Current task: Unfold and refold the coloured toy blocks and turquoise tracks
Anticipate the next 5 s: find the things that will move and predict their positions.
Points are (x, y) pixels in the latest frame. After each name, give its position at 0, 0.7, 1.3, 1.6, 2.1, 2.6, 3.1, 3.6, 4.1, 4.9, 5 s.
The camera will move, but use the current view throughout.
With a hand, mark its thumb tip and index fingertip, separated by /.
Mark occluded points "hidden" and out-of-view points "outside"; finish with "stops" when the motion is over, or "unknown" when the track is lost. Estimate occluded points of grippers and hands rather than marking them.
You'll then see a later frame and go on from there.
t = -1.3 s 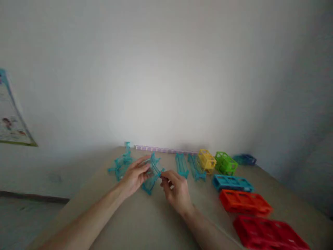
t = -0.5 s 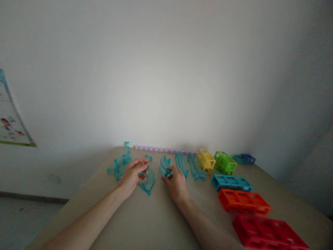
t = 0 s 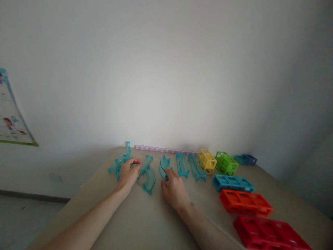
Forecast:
curved turquoise track: (149, 182) (149, 182) (150, 179) (152, 179) (156, 189) (158, 186) (161, 187) (159, 187) (162, 183) (163, 179) (163, 179)
curved turquoise track: hidden hidden hidden hidden hidden hidden hidden hidden (123, 157) (148, 176) (150, 176)
straight turquoise track: (145, 167) (144, 167) (145, 170) (146, 169) (147, 166) (146, 168) (148, 162) (141, 159) (131, 166) (140, 164) (141, 164)
left hand: (142, 164)/(142, 163) (140, 169)/(141, 172) (142, 169)/(140, 178) (140, 167)/(140, 166) (143, 168)/(141, 163) (128, 165)/(133, 156) (131, 161)/(132, 159) (128, 155)/(127, 147) (127, 151)/(126, 151) (149, 169)/(152, 169) (153, 174)/(156, 168)
right hand: (164, 180)/(162, 169) (167, 179)/(162, 166) (159, 188)/(154, 182) (159, 190)/(156, 183) (153, 191)/(160, 188) (161, 189)/(159, 183) (162, 183)/(159, 175) (160, 186)/(157, 176) (163, 182)/(159, 170) (164, 175)/(165, 164) (165, 174)/(166, 164)

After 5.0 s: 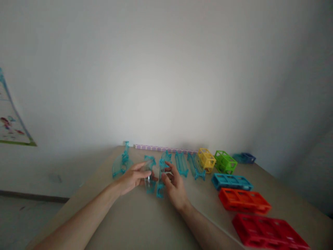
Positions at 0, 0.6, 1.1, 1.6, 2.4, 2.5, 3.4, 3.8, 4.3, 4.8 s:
curved turquoise track: (162, 178) (153, 182) (159, 174) (158, 178) (169, 163) (167, 163) (149, 164) (149, 160) stops
curved turquoise track: (149, 175) (144, 183) (152, 174) (148, 178) (166, 164) (165, 164) (147, 164) (148, 161) stops
straight turquoise track: (140, 164) (146, 163) hidden hidden (146, 167) (145, 171) (135, 160) (139, 163) (142, 162) (147, 167)
curved turquoise track: (119, 167) (119, 167) (119, 167) (119, 167) (119, 167) (119, 167) hidden hidden hidden (126, 161)
left hand: (152, 173)/(155, 167) (150, 169)/(150, 173) (151, 172)/(152, 157) (148, 160)/(149, 162) (144, 171)/(146, 169) (146, 171)/(146, 170) (137, 158)/(135, 163) (141, 161)/(137, 164) (144, 162)/(141, 163) (128, 165)/(124, 161)
right hand: (164, 173)/(165, 163) (161, 185)/(150, 176) (161, 177)/(163, 163) (153, 186)/(152, 177) (169, 168)/(176, 159) (167, 169)/(171, 164) (147, 174)/(148, 170) (148, 170)/(148, 163) (147, 168)/(145, 165) (146, 171)/(148, 174)

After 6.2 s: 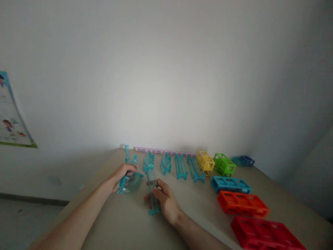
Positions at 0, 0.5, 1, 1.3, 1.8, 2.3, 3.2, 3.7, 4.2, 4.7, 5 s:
straight turquoise track: (153, 192) (144, 212) stops
curved turquoise track: (128, 171) (133, 183) (146, 183) (152, 184) (162, 169) (152, 179) (164, 166) (160, 173) (157, 174) (143, 160) (135, 164)
curved turquoise track: (129, 178) (130, 183) (140, 173) (142, 171) (147, 174) (142, 181) (145, 170) (151, 173) (153, 175) (141, 161) (134, 165)
right hand: (152, 188)/(150, 189) (151, 229)/(153, 221) (149, 186)/(150, 193) (152, 181)/(154, 186) (164, 179)/(161, 176) (161, 182)/(158, 187) (163, 175)/(165, 179) (156, 177)/(162, 185) (157, 177)/(160, 185) (163, 173)/(160, 181) (161, 175)/(160, 181)

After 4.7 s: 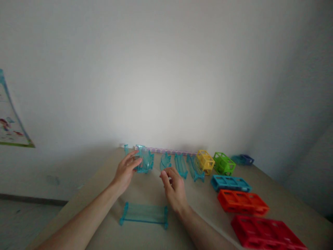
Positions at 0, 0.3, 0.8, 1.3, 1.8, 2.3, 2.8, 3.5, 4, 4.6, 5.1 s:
straight turquoise track: (145, 215) (145, 215) (145, 215) (143, 214) (147, 194) (142, 181) (146, 178) (164, 162) (154, 166) (147, 178) (147, 178)
curved turquoise track: (143, 159) (135, 163) (134, 164) (136, 162) stops
curved turquoise track: (141, 160) (134, 164) stops
straight turquoise track: (126, 150) (126, 150) (126, 150) (127, 151) (120, 153) (116, 148) (135, 147) (143, 155) (149, 167) hidden (146, 177)
left hand: (141, 159)/(140, 151) (139, 162)/(137, 157) (139, 162)/(133, 154) (128, 158)/(130, 153) (119, 157)/(117, 158) (116, 157)/(114, 155) (129, 157)/(129, 148) (142, 161)/(141, 160) (155, 178)/(156, 172) (145, 161)/(141, 154) (143, 160)/(142, 155)
right hand: (163, 172)/(161, 180) (161, 174)/(160, 181) (160, 175)/(159, 182) (147, 214)/(144, 199) (157, 205)/(148, 186) (150, 190)/(145, 183) (157, 185)/(150, 181) (163, 172)/(162, 159) (158, 175)/(156, 162) (153, 180)/(147, 171) (153, 179)/(149, 189)

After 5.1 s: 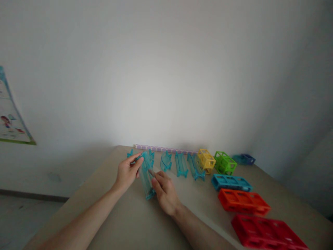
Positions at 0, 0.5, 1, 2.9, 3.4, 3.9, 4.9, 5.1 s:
straight turquoise track: (147, 176) (146, 176) (145, 163) hidden (120, 156) (120, 156) (115, 160) (115, 160)
straight turquoise track: (146, 176) (145, 176) (143, 164) hidden (119, 157) (119, 157) (114, 160) (114, 160)
red magnetic tile block: (268, 233) (268, 233) (268, 233) (268, 233) (268, 233) (268, 233) (247, 230) (243, 223)
left hand: (143, 158)/(143, 153) (142, 157)/(142, 154) (135, 152)/(130, 153) unknown
right hand: (153, 177)/(149, 187) (152, 180)/(147, 172) (154, 180)/(153, 175) (156, 181)/(153, 169) (156, 182)/(151, 174) (157, 182)/(151, 175) (254, 218)/(245, 196) (249, 211)/(242, 191)

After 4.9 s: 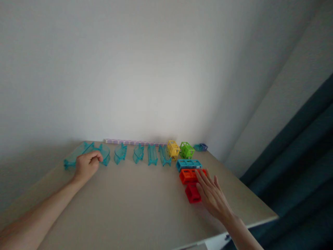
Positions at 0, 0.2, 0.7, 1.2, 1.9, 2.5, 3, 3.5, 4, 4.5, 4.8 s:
red magnetic tile block: (195, 193) (193, 189) (191, 184) (179, 201) (138, 215) (137, 214) (139, 214) (137, 211) (133, 207) (130, 208) (130, 208)
orange magnetic tile block: (192, 176) (192, 175) (190, 173) (178, 185) (139, 194) (138, 193) (137, 196) (134, 195) (127, 193) (120, 196) (120, 196)
light blue magnetic tile block: (189, 165) (189, 165) (189, 165) (179, 174) (138, 180) (137, 179) (134, 181) (130, 181) (122, 181) (111, 186) (111, 186)
yellow magnetic tile block: (173, 149) (173, 149) (173, 149) (173, 149) (173, 149) (173, 149) (174, 148) (180, 150) (172, 149) (124, 165) (126, 166)
green magnetic tile block: (187, 150) (187, 150) (187, 150) (187, 150) (186, 150) (184, 148) (180, 146) (186, 147) (166, 139) (128, 148) (128, 149)
left hand: (97, 160)/(101, 162) (98, 159)/(101, 162) (97, 159)/(101, 162) (104, 161)/(107, 166) (125, 179)/(129, 178) (126, 179)/(125, 182) (127, 179)/(130, 178) (125, 182)/(136, 176) (126, 172)/(131, 164) (119, 170)/(120, 144) (116, 170)/(120, 145)
right hand: (199, 184)/(196, 171) (197, 181)/(195, 168) (196, 176)/(193, 166) (180, 193)/(176, 178) (177, 153)/(183, 148) (180, 149)/(184, 145) (172, 150)/(180, 146) (179, 151)/(188, 148) (179, 151)/(178, 147) (122, 172)/(135, 148) (129, 170)/(138, 152)

